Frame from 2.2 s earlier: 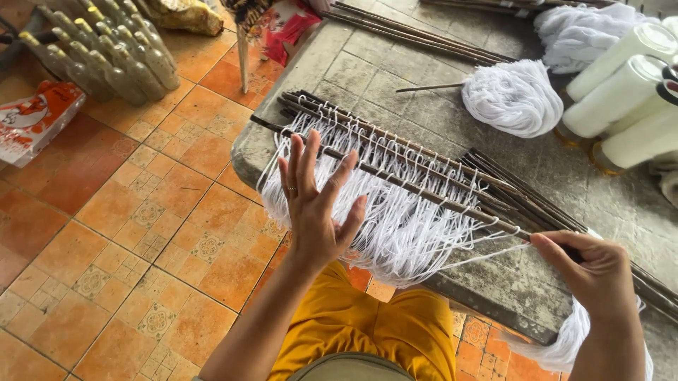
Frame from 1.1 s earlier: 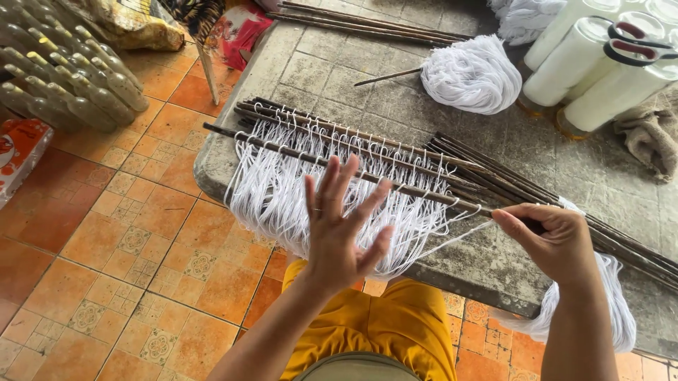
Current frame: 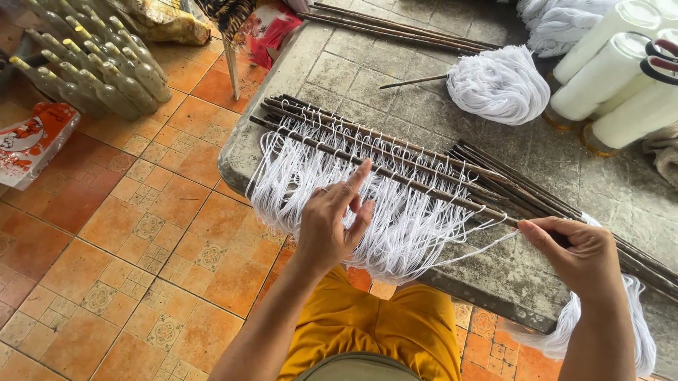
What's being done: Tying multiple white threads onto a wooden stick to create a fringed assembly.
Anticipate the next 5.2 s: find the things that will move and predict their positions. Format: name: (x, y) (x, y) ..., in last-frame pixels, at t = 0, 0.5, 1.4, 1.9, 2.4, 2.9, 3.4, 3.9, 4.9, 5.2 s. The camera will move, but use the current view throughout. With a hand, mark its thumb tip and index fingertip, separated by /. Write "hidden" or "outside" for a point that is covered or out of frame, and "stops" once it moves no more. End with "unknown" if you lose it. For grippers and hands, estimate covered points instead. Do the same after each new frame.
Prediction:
wooden stick with white threads: (394, 177) (396, 176) (368, 226) (388, 155) (387, 144) (394, 141) (394, 141) (394, 141) hidden hidden
wooden stick with white threads: hidden hidden hidden hidden hidden hidden (588, 227) (616, 209) (307, 149) (321, 112)
left hand: (371, 204)/(363, 168) (411, 228)/(415, 186) (336, 217)/(347, 198) (350, 149)/(356, 137) (364, 139)/(376, 121) (484, 166)/(496, 142) (560, 223)/(565, 204) (613, 210)/(657, 221) (414, 212)/(417, 238) (437, 280)/(456, 263)
right hand: (525, 231)/(523, 229) (524, 230)/(524, 229) (541, 299)/(533, 289) (526, 225)/(536, 205) (588, 260)/(590, 250) (672, 294)/outside outside outside (441, 218)/(424, 190) (461, 207)/(454, 195)

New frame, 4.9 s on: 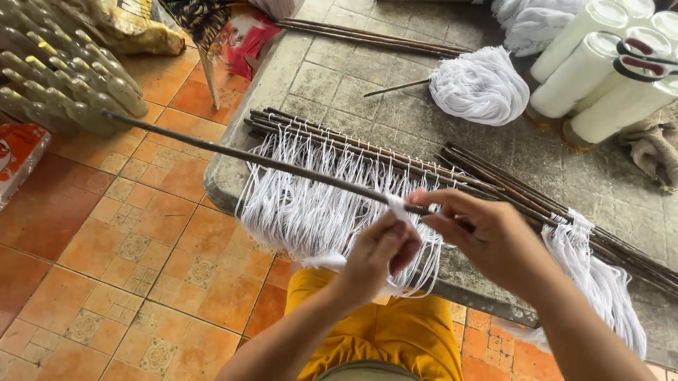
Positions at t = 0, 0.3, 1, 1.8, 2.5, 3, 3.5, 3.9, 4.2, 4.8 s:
wooden stick with white threads: (291, 169) (303, 128) (302, 129) (318, 160) (356, 172) (350, 176) (354, 171) (351, 176) (353, 175) (376, 192)
left hand: (403, 226)/(408, 251) (431, 288)/(448, 270) (446, 236)/(443, 227) (426, 227)/(430, 228) (344, 204)/(338, 201) (357, 205)/(361, 190) (346, 201)/(343, 198) (353, 198)/(342, 189) (365, 208)/(335, 172) (267, 173)/(269, 155)
right hand: (431, 231)/(412, 203) (449, 217)/(441, 204) (451, 224)/(454, 223) (458, 234)/(456, 233) (473, 240)/(474, 240) (470, 241)/(473, 243) (472, 234)/(475, 236) (468, 238)/(471, 240) (467, 235)/(470, 236) (490, 250)/(492, 251)

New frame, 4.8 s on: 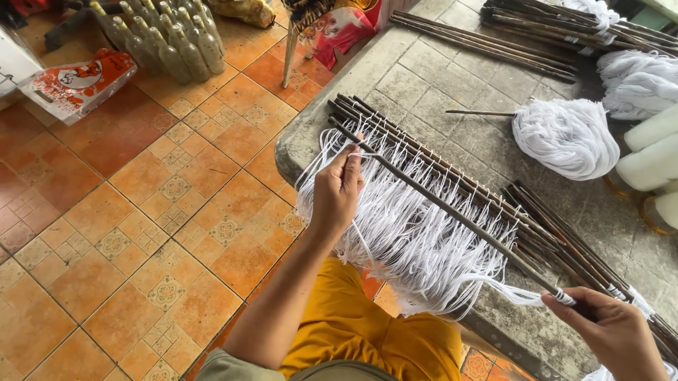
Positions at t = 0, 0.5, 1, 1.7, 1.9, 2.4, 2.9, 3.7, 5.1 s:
wooden stick with white threads: (450, 212) (455, 204) (403, 154) (413, 166) (405, 168) (421, 168) (436, 190) (435, 188) (428, 186)
left hand: (355, 162)/(360, 145) (357, 169)/(356, 157) (513, 279)/(515, 272) (456, 240)/(466, 229) (457, 238)/(450, 233) (471, 257)/(446, 195) (360, 162)/(368, 143) (340, 165)/(352, 154) (362, 169)/(372, 160)
right hand: (548, 306)/(548, 308) (545, 305)/(545, 287) (521, 274)/(522, 279) (520, 277)/(520, 277) (520, 277)/(521, 277) (523, 274)/(523, 272) (530, 284)/(530, 283) (529, 286)/(533, 283) (520, 277)/(519, 274)

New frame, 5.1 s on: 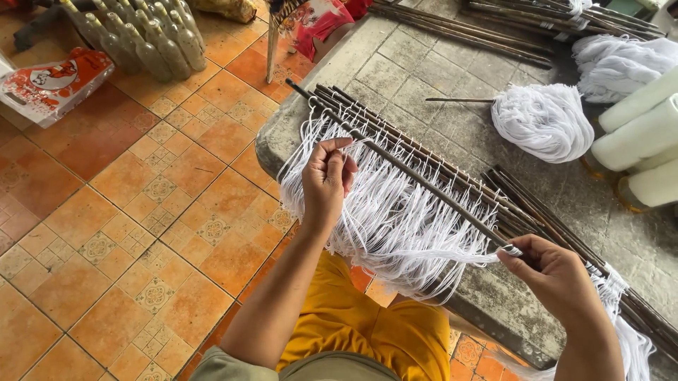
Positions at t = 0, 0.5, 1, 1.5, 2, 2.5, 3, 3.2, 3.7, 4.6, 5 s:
wooden stick with white threads: (408, 171) (417, 160) (421, 162) (417, 165) (416, 168) (413, 149) (393, 146) (398, 151) (404, 158) (395, 149) (388, 159)
left hand: (341, 157)/(351, 148) (367, 159)/(366, 142) (369, 160)/(369, 154) (361, 157)/(359, 155) (372, 164)/(365, 137) (388, 183)/(389, 174) (475, 243)/(476, 239) (437, 207)/(441, 207) (359, 153)/(358, 142) (426, 207)/(421, 202) (450, 229)/(452, 228)
right hand: (500, 258)/(499, 255) (509, 256)/(507, 249) (513, 258)/(512, 251) (516, 263)/(517, 258) (513, 260)/(517, 257) (508, 254)/(506, 247) (497, 249)/(499, 252) (497, 253)/(497, 252) (502, 256)/(500, 252) (494, 250)/(490, 248) (487, 254)/(492, 257)

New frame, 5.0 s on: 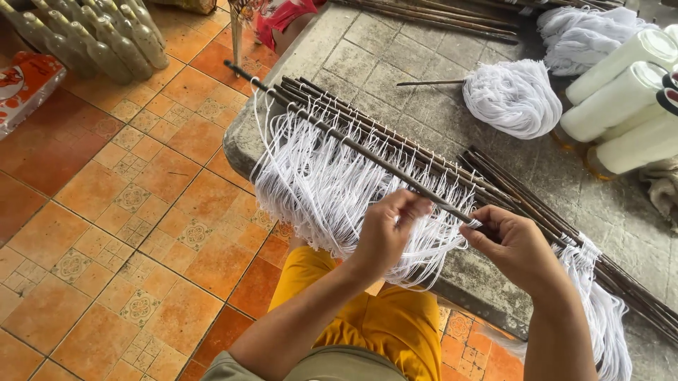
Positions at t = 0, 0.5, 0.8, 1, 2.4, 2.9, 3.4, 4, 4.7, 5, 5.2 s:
wooden stick with white threads: (356, 146) (367, 145) (350, 145) (363, 143) (362, 132) (355, 129) (360, 136) (345, 130) (350, 131) (348, 125) (349, 121)
left hand: (422, 212)/(424, 211) (344, 162)/(339, 148) (438, 227)/(441, 223) (385, 189)/(395, 188) (391, 185)/(398, 189) (442, 228)/(442, 207) (380, 186)/(385, 182) (433, 215)/(432, 220) (404, 201)/(410, 201) (440, 225)/(434, 204) (429, 212)/(432, 212)
right hand: (461, 233)/(466, 236) (466, 233)/(466, 233) (453, 233)/(451, 235) (462, 236)/(463, 238) (470, 239)/(471, 239) (463, 233)/(461, 232) (466, 239)/(472, 228) (468, 232)/(471, 231) (463, 234)/(465, 233) (462, 233)/(461, 229) (465, 233)/(468, 234)

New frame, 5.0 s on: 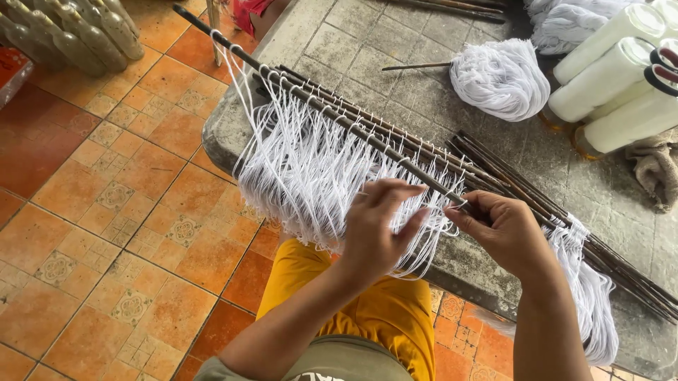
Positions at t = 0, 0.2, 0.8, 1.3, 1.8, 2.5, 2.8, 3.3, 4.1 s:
wooden stick with white threads: (328, 111) (329, 107) (330, 114) (359, 44) (364, 101) (363, 127) (366, 135) (368, 137) (370, 139)
left hand: (426, 212)/(420, 190) (414, 199)/(418, 198) (428, 204)/(423, 156) (437, 240)/(434, 245) (378, 249)/(369, 256) (291, 154)/(263, 114) (277, 144)/(240, 103) (301, 161)/(275, 120) (380, 195)/(367, 145)
right hand: (449, 218)/(449, 214) (452, 218)/(455, 219) (485, 194)/(480, 194) (628, 160)/(624, 194) (550, 175)/(537, 175) (521, 184)/(513, 189) (517, 190)/(508, 194) (515, 190)/(512, 196) (513, 192)/(509, 201)

